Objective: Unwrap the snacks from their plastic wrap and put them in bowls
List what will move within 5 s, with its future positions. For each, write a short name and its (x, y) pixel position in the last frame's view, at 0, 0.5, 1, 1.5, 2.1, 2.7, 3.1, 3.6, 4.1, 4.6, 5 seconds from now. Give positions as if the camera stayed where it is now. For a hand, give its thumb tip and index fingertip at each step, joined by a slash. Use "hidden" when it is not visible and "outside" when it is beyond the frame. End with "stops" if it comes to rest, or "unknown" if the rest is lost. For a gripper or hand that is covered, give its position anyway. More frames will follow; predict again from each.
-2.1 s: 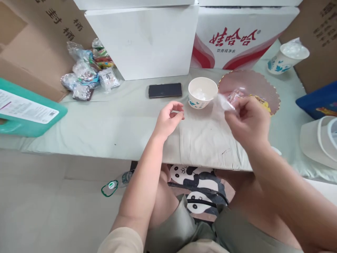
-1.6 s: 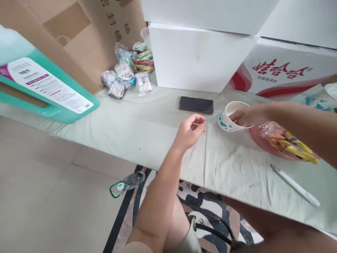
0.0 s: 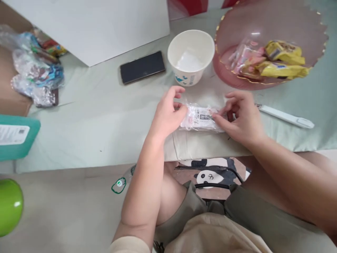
white snack packets: (201, 117) (206, 112) (212, 119) (213, 118) (214, 120) (210, 117) (212, 119) (215, 120) (212, 120) stops
clear plastic wrap sheet: (201, 118) (206, 113) (211, 119) (213, 118) (214, 120) (210, 117) (211, 119) (214, 120) (211, 120) stops
white utility knife: (285, 117) (285, 117) (263, 124) (269, 112) (242, 116) (231, 131) (241, 149) (305, 139) (295, 108) (313, 100) (313, 100)
left hand: (185, 108)/(186, 95) (208, 120)/(205, 106) (209, 121)/(207, 112) (215, 123)/(209, 117) (216, 122)/(210, 119) (214, 119)/(211, 122) (211, 118)/(212, 122) (208, 118)/(209, 123) (200, 117)/(205, 104) (190, 111)/(191, 113) (188, 112)/(190, 112)
right hand: (212, 117)/(220, 100) (234, 135)/(224, 133) (269, 131)/(271, 132) (252, 118)/(247, 106) (226, 116)/(222, 113) (218, 132)/(217, 125) (225, 151)/(227, 148) (278, 136)/(278, 136) (286, 121)/(276, 107) (267, 124)/(267, 102) (237, 131)/(224, 132)

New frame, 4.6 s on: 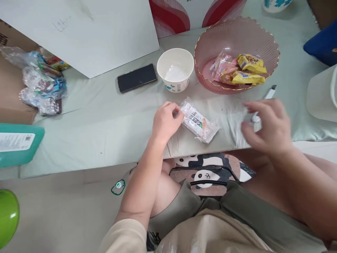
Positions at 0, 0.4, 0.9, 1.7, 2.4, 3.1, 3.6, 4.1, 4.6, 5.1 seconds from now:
clear plastic wrap sheet: (199, 122) (201, 123) (210, 120) (207, 121) (215, 120) (227, 104) (219, 107) (216, 134) (220, 127) (211, 133)
left hand: (180, 113)/(180, 115) (178, 114)/(179, 114) (158, 112)/(158, 112) (181, 125)/(182, 112) (181, 126)/(181, 119) (160, 93)/(157, 94) (184, 123)/(182, 110) (182, 118)/(181, 120) (170, 110)/(167, 108) (179, 126)/(183, 110)
right hand: (243, 121)/(239, 103) (218, 128)/(208, 130) (255, 119)/(239, 119) (223, 131)/(218, 117) (252, 114)/(250, 117) (271, 96)/(278, 89) (231, 129)/(224, 134) (227, 129)/(218, 120) (217, 124)/(207, 117) (210, 127)/(205, 113)

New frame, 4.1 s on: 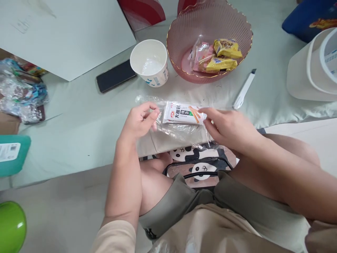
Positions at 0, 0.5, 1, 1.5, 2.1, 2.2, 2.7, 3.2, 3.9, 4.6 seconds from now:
white snack packets: (183, 114) (181, 113) (183, 114) (180, 118) (218, 40) (232, 11) (198, 42) stops
clear plastic wrap sheet: (180, 125) (177, 116) (177, 125) (178, 126) (186, 122) (186, 122) (186, 122) (178, 121) (183, 113) (184, 117)
left hand: (159, 113)/(159, 115) (149, 106)/(145, 105) (161, 122)/(163, 105) (157, 129)/(162, 105) (157, 129)/(162, 107) (157, 128)/(161, 106) (158, 126)/(161, 107) (148, 98)/(134, 84) (121, 97)/(123, 96) (153, 105)/(148, 100)
right hand: (206, 120)/(199, 112) (195, 115)/(185, 110) (192, 120)/(185, 106) (187, 129)/(181, 113) unknown

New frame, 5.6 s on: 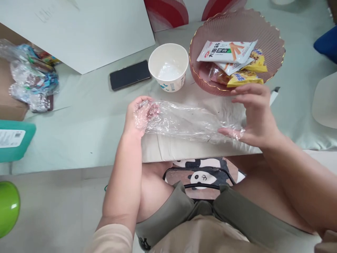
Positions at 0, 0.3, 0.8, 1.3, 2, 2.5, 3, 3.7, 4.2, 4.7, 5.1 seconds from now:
clear plastic wrap sheet: (189, 121) (184, 119) (189, 121) (185, 127) (177, 128) (188, 127) (187, 126) (189, 129) (208, 123) (210, 119) (211, 134)
left hand: (154, 102)/(151, 101) (154, 99)/(151, 100) (156, 101)/(153, 102) (153, 102)/(151, 101) (151, 102)/(149, 102) (151, 102)/(149, 102) (154, 101)/(149, 102) (153, 98)/(149, 98) (155, 96)/(152, 98) (158, 104)/(155, 89) (161, 119)/(162, 105)

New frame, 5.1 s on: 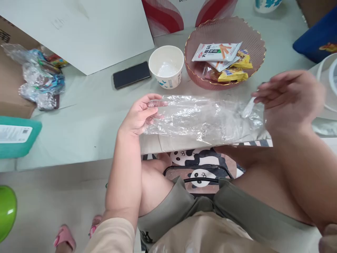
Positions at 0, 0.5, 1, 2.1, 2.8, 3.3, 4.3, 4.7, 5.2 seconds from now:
clear plastic wrap sheet: (203, 119) (230, 152) (203, 132) (194, 109) (194, 114) (201, 111) (201, 108) (203, 107) (197, 99)
left hand: (160, 111)/(161, 99) (165, 123)/(176, 110) (149, 83)/(158, 82) (186, 107)/(179, 93) (184, 107)/(187, 104) (184, 125)/(190, 110) (188, 118)/(191, 115) (180, 103)/(183, 106) (177, 93)/(179, 100)
right hand: (273, 87)/(273, 81) (194, 113)/(192, 108) (191, 113)/(203, 110) (197, 102)/(208, 106) (202, 95)/(214, 101) (212, 88)/(223, 97) (209, 90)/(221, 97) (220, 82)/(228, 93) (202, 98)/(214, 101)

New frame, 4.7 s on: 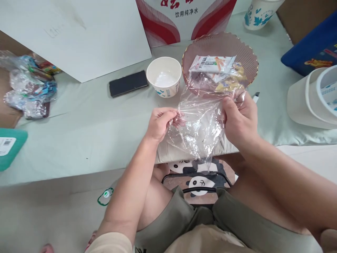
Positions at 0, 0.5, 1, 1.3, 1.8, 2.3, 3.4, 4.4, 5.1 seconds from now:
clear plastic wrap sheet: (203, 118) (196, 110) (195, 117) (192, 118) (187, 119) (187, 126) (183, 127) (184, 125) (181, 123)
left hand: (180, 114)/(183, 117) (176, 104)/(178, 110) (174, 104)/(184, 115) (179, 108)/(179, 118) (178, 114)/(182, 108) (176, 117)/(176, 117) (173, 113)/(164, 93) (165, 108)/(168, 115) (172, 117)/(175, 102)
right hand: (219, 95)/(228, 105) (202, 109)/(213, 112) (199, 112)/(210, 115) (200, 112)/(210, 116) (197, 122)/(199, 112) (202, 117)/(201, 121) (195, 121)/(196, 113) (205, 119)/(198, 123) (189, 136)/(191, 136)

